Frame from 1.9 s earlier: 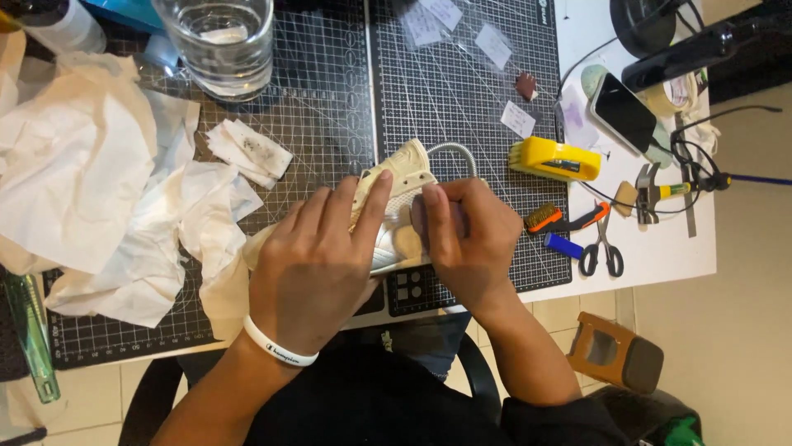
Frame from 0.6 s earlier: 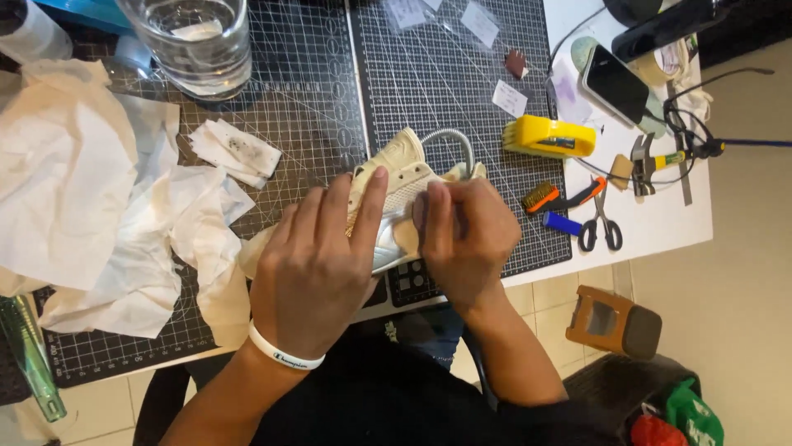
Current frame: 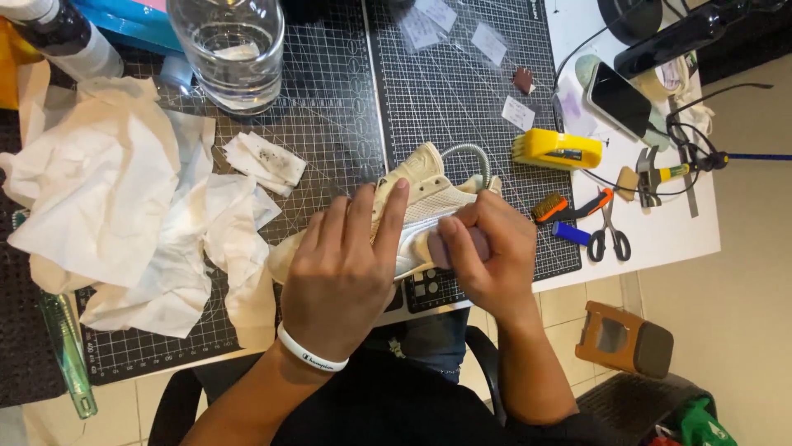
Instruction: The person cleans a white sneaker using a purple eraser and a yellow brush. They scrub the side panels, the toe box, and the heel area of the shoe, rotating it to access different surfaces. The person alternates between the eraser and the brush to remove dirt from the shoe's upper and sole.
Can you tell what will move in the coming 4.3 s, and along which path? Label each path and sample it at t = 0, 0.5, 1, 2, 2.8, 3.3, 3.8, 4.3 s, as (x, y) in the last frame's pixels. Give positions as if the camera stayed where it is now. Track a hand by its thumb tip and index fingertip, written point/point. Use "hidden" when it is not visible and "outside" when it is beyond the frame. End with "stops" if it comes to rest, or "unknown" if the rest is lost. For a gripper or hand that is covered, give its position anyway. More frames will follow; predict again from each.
white sneaker: (396, 225) (396, 229) (399, 232) (407, 230) (406, 231) (414, 228) (413, 233) (415, 234)
purple eraser block: (455, 247) (462, 219) (472, 262) (492, 241) (477, 245) (485, 214) (485, 252) (490, 217)
left hand: (375, 215)/(402, 180) (372, 212)/(401, 181) (375, 213)/(404, 182) (365, 218)/(405, 184) (379, 213)/(409, 187) (368, 214)/(414, 184) (377, 217)/(415, 190) (379, 220)/(416, 193)
right hand: (446, 217)/(451, 238) (470, 189)/(467, 209) (470, 237)/(467, 253) (498, 211)/(494, 234) (477, 222)/(475, 236) (496, 186)/(487, 207) (485, 228)/(478, 239) (508, 193)/(495, 208)

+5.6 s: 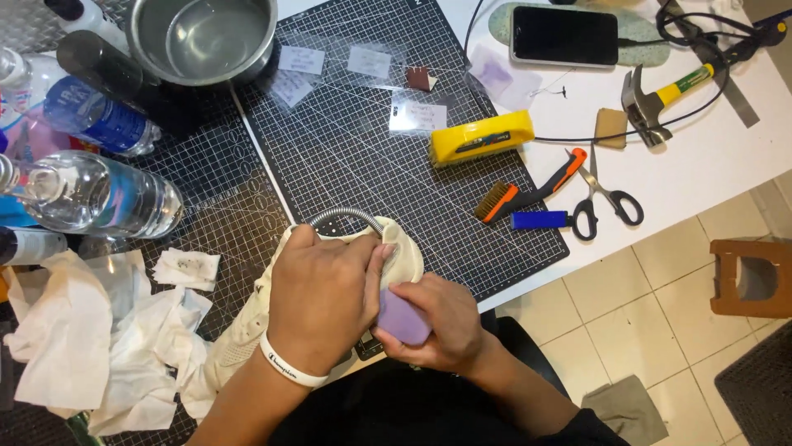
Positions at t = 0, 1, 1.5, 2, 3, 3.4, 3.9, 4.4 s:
white sneaker: (291, 310) (298, 303) (292, 306) (300, 316) (280, 327) (288, 328) (298, 324) (303, 324)
purple eraser block: (401, 317) (434, 240) (427, 282) (436, 256) (435, 269) (442, 295) (445, 290) (451, 277)
left hand: (386, 244)/(371, 266) (386, 249)/(375, 273) (381, 246)/(368, 274) (386, 264)/(379, 284) (374, 281)/(383, 285) (385, 292)/(393, 283) (394, 303)/(403, 282) (405, 302)/(406, 286)
right hand: (374, 333)/(395, 288) (410, 250)/(421, 219) (403, 308)/(412, 260) (415, 273)/(426, 232) (407, 275)/(426, 242) (417, 312)/(433, 271) (422, 308)/(431, 271) (429, 284)/(436, 260)

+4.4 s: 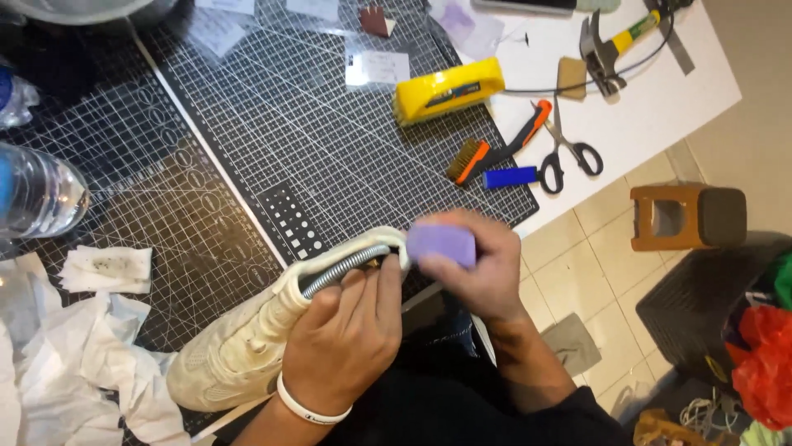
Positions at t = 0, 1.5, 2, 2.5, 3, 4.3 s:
white sneaker: (280, 318) (253, 325) (249, 322) (242, 326) (232, 309) (236, 298)
purple eraser block: (441, 245) (430, 260) (433, 268) (468, 211) (383, 207) (374, 179)
left hand: (397, 278)/(393, 261) (385, 286)/(380, 255) (365, 284)/(380, 259) (377, 271)/(367, 279) (385, 265)/(350, 262) (383, 249)/(351, 236)
right hand: (419, 255)/(422, 228) (396, 270)/(429, 228) (402, 287)/(428, 238) (448, 215)/(464, 188) (356, 198)/(362, 194) (343, 162)/(360, 169)

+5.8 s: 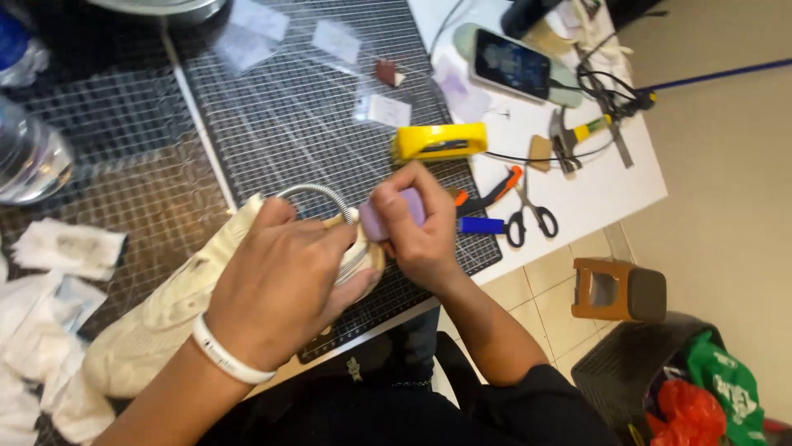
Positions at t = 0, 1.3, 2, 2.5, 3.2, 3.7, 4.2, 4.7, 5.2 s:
white sneaker: (223, 297) (211, 297) (212, 296) (203, 287) (208, 285) (209, 288) (212, 288) (221, 296) (283, 317)
purple eraser block: (391, 214) (381, 226) (381, 219) (385, 223) (376, 218) (375, 207) (375, 208) (392, 235) (436, 288)
left hand: (374, 275)/(343, 261) (367, 272)/(338, 265) (368, 273)/(329, 269) (362, 261)/(319, 269) (367, 272)/(331, 262) (367, 273)/(322, 263) (377, 279)/(333, 266) (374, 273)/(338, 265) (399, 291)/(381, 295)
right hand: (380, 192)/(385, 201) (366, 205)/(371, 219) (376, 198)/(378, 200) (369, 215)/(382, 214) (350, 210)/(367, 212) (374, 177)/(379, 195) (371, 183)/(375, 196) (392, 210)/(391, 221) (416, 309)/(424, 264)

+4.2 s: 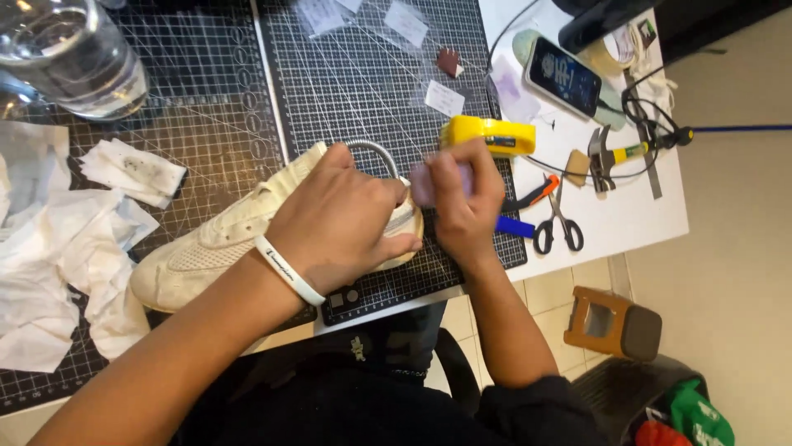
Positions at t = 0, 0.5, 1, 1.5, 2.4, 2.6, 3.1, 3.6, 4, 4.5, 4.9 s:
white sneaker: (272, 232) (282, 240) (340, 268) (336, 270) (342, 266) (334, 267) (325, 273) (331, 278) (324, 274) (313, 279) (317, 277)
purple eraser block: (439, 182) (450, 211) (477, 272) (487, 271) (485, 270) (471, 250) (467, 287) (468, 285) (462, 290) (463, 294) (457, 294)
left hand: (427, 252)/(386, 232) (426, 245)/(392, 232) (444, 267)/(427, 267) (447, 266)/(423, 287) (450, 261)/(424, 288) (435, 258)/(423, 284) (425, 261)/(421, 270) (439, 265)/(423, 287) (426, 255)/(416, 287) (424, 266)/(423, 280) (424, 261)/(427, 272)
right hand: (442, 157)/(440, 172) (456, 187)/(449, 198) (458, 287)/(468, 247) (471, 290)/(470, 245) (465, 288)/(468, 248) (449, 258)/(459, 232) (442, 299)/(459, 261) (445, 290)/(457, 260) (436, 297)/(460, 268) stops

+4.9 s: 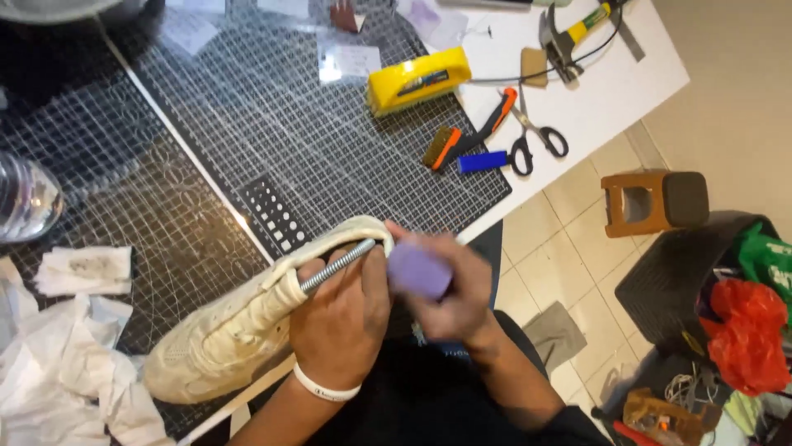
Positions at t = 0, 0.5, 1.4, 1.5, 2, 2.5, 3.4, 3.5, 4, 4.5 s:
white sneaker: (269, 312) (271, 315) (304, 326) (299, 358) (353, 410) (356, 371) (247, 431) (245, 419) (287, 382) (275, 368)
purple eraser block: (420, 270) (427, 250) (477, 233) (476, 238) (513, 284) (433, 262) (370, 323) (398, 353) (322, 255) (371, 285)
left hand: (373, 251)/(382, 259) (388, 249)/(382, 273) (418, 324)/(391, 325) (410, 362)/(365, 351) (427, 322)/(412, 299) outside/(438, 363) outside/(257, 386) (288, 437)/(249, 377) (312, 388)/(274, 326) (304, 364)/(265, 313)
right hand: (400, 283)/(412, 244) (396, 260)/(425, 223) (480, 257)/(459, 209) (473, 263)/(457, 210) (529, 276)/(498, 262) (457, 244)/(435, 245) (340, 294)/(349, 314) (369, 339)/(380, 344) (289, 221)/(300, 243) (343, 252)/(347, 282)

